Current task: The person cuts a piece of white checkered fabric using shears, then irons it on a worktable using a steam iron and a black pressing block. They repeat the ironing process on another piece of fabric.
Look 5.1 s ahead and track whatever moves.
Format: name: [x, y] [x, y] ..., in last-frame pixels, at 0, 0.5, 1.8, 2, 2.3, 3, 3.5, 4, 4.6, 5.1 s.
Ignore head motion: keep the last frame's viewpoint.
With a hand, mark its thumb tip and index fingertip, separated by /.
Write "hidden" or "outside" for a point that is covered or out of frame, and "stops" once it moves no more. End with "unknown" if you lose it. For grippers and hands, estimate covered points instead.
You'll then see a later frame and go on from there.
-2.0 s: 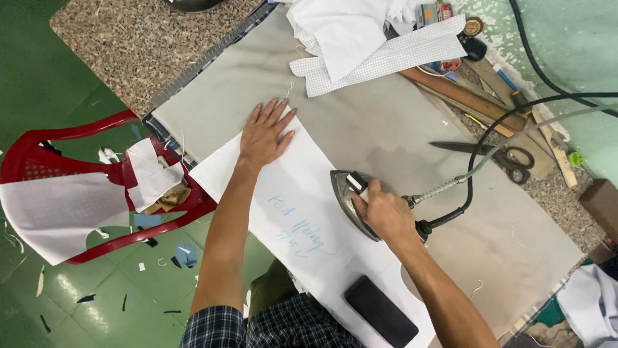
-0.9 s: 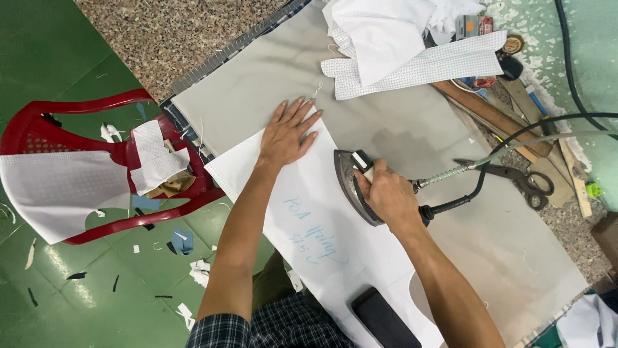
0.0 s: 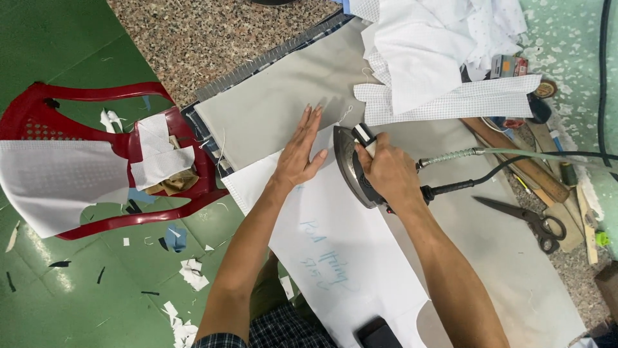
steam iron: [362, 167] [357, 153] [356, 149] [358, 153] [357, 154] [376, 198] [400, 244] [397, 250] [382, 241] [328, 154]
black pressing block: [380, 336] [380, 336] [380, 336] [380, 336] [380, 336] [380, 336] [380, 336] [382, 333] [332, 270] [255, 177]
left hand: [327, 148]/[321, 111] [326, 150]/[316, 109] [330, 150]/[318, 109] [330, 150]/[319, 109] [328, 151]/[318, 109] [338, 155]/[339, 123] [338, 157]/[335, 122] outside [346, 329]/[359, 293] [266, 198]/[270, 164]
right hand: [358, 147]/[379, 149] [354, 132]/[375, 135] [352, 126]/[373, 129] [354, 130]/[372, 133] [351, 131]/[371, 135] [370, 178]/[384, 183] [395, 228]/[408, 236] [389, 223]/[403, 226] [370, 224]/[389, 220] [312, 127]/[332, 133]

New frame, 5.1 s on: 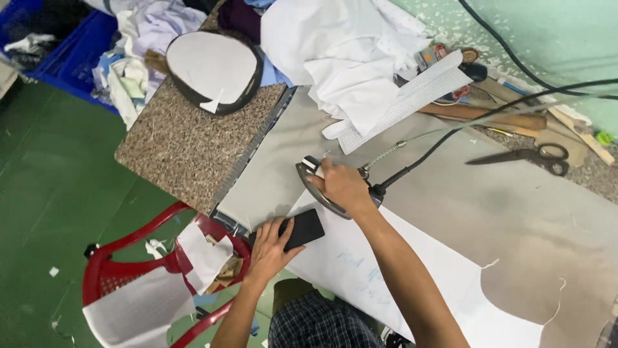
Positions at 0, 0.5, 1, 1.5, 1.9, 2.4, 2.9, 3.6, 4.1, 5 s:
steam iron: [333, 189] [382, 216] [459, 280] [496, 285] [492, 279] [486, 282] [428, 286] [416, 285] [439, 302] [477, 325]
black pressing block: [289, 233] [302, 197] [366, 215] [369, 216] [362, 244] [317, 222] [320, 224] [330, 222] stops
left hand: [304, 246]/[294, 218] [319, 215]/[325, 189] [383, 239]/[399, 216] [399, 241]/[404, 215] [393, 270]/[379, 247] [340, 238]/[323, 222] [342, 238]/[324, 223] [355, 259]/[346, 236] outside outside
right hand: [311, 177]/[328, 172] [364, 198]/[377, 205] [454, 261]/[467, 268] [489, 269]/[499, 271] [500, 324]/[507, 295] [487, 283]/[498, 262] [415, 290]/[414, 266] [399, 283]/[405, 260] [420, 293]/[434, 284] [458, 317]/[476, 309]

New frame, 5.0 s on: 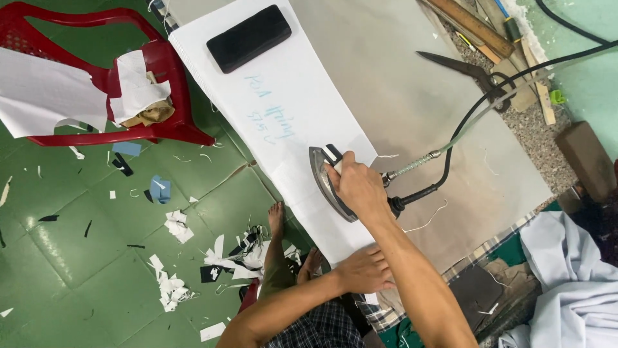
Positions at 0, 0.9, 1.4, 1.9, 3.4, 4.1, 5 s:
steam iron: [341, 183] [321, 149] [366, 197] [390, 223] [452, 219] [440, 212] [351, 147]
black pressing block: [249, 39] [249, 39] [249, 39] [249, 39] [366, 216] [280, 74] [296, 27]
left hand: [398, 288]/[394, 265] [389, 267]/[388, 243] [387, 292]/[392, 259] [353, 287]/[359, 268] [353, 231]/[380, 221] [280, 95]/[290, 66] [293, 51]/[307, 23]
right hand: [326, 166]/[349, 170] [306, 131]/[328, 137] [357, 172]/[372, 181] [378, 202]/[392, 210] [432, 239]/[468, 227] [436, 191]/[455, 194] [358, 127]/[368, 148]

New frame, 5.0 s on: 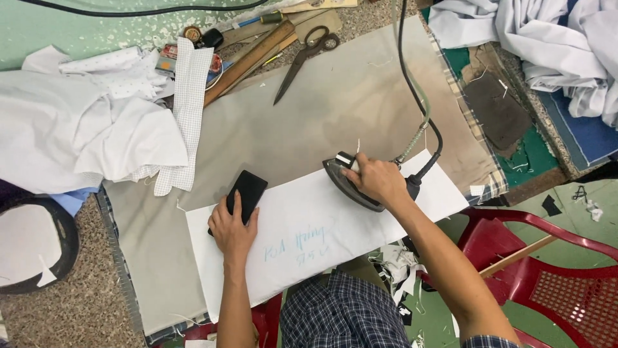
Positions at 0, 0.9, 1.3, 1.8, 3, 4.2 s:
steam iron: [359, 182] [360, 180] [355, 169] [353, 161] [325, 183] [433, 82]
black pressing block: [238, 203] [239, 202] [250, 208] [351, 223] [248, 246] [381, 121]
left hand: [257, 209]/[238, 193] [256, 205]/[239, 191] [268, 213]/[247, 199] [363, 228]/[354, 208] [265, 239]/[242, 235] [396, 129]/[383, 106]
right hand: [346, 173]/[361, 166] [367, 189]/[366, 164] [342, 165]/[356, 156] [342, 160]/[341, 144] [313, 191]/[314, 178] [431, 61]/[442, 56]

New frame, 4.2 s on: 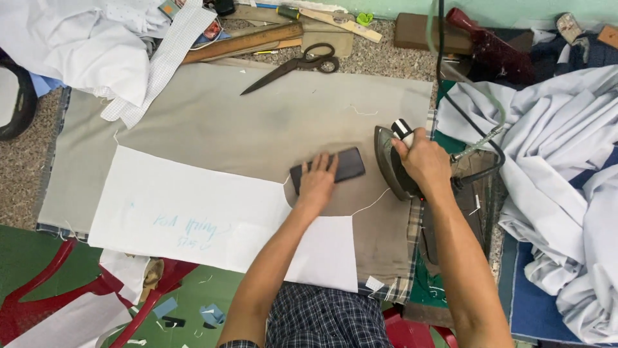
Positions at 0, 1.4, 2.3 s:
steam iron: [406, 162] [373, 138] [373, 138]
black pressing block: [327, 170] [323, 117] [323, 117]
left hand: [333, 186]/[335, 158] [154, 187]/[127, 176] [151, 177]/[126, 167]
right hand: [394, 143]/[415, 144] [282, 176]/[279, 154] [326, 67]/[317, 58]

